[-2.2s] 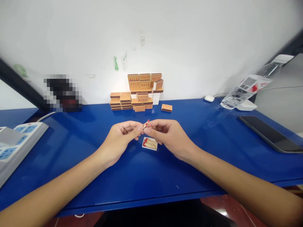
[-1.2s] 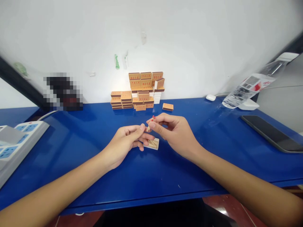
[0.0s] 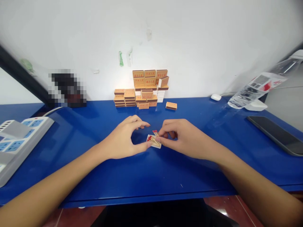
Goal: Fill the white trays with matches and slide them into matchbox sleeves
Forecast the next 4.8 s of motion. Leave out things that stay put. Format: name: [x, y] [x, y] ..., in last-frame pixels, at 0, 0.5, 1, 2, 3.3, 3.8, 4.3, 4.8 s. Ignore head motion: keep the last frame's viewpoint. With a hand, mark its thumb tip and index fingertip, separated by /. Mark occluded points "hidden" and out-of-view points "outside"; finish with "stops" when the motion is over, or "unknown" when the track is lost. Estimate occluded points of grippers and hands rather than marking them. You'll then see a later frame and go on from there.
white matchbox tray with matches: [154, 142] [154, 142] [155, 141] [153, 142] [155, 142] [155, 139] [145, 124] [145, 124]
orange matchbox sleeve: [171, 106] [171, 106] [171, 106] [171, 106] [171, 106] [171, 106] [165, 117] [159, 122]
left hand: [151, 144]/[152, 127] [147, 138]/[147, 128] [141, 126]/[138, 128] [160, 152]/[148, 138] [154, 148]/[150, 140] [154, 145]/[150, 138] [145, 130]/[142, 123] [145, 130]/[142, 123]
right hand: [154, 138]/[159, 143] [157, 138]/[157, 140] [159, 132]/[158, 133] [156, 136]/[155, 136] [152, 140]/[153, 141] [169, 115]/[168, 111] [169, 121]/[165, 112] [163, 130]/[158, 120]

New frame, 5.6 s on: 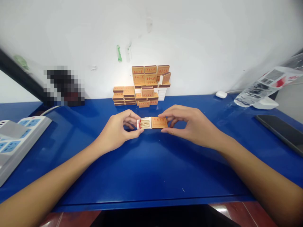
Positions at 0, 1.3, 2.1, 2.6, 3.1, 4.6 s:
orange matchbox sleeve: [160, 122] [155, 122] [156, 118] [150, 122] [116, 91] [116, 90]
left hand: [144, 131]/[140, 123] [141, 130]/[137, 124] [146, 126]/[142, 116] [147, 127]/[149, 114] [118, 98]/[113, 91] [136, 124]/[125, 128]
right hand: [163, 131]/[159, 120] [161, 130]/[158, 119] [160, 129]/[161, 118] [150, 134]/[154, 120] [159, 122]/[159, 112] [171, 121]/[171, 122]

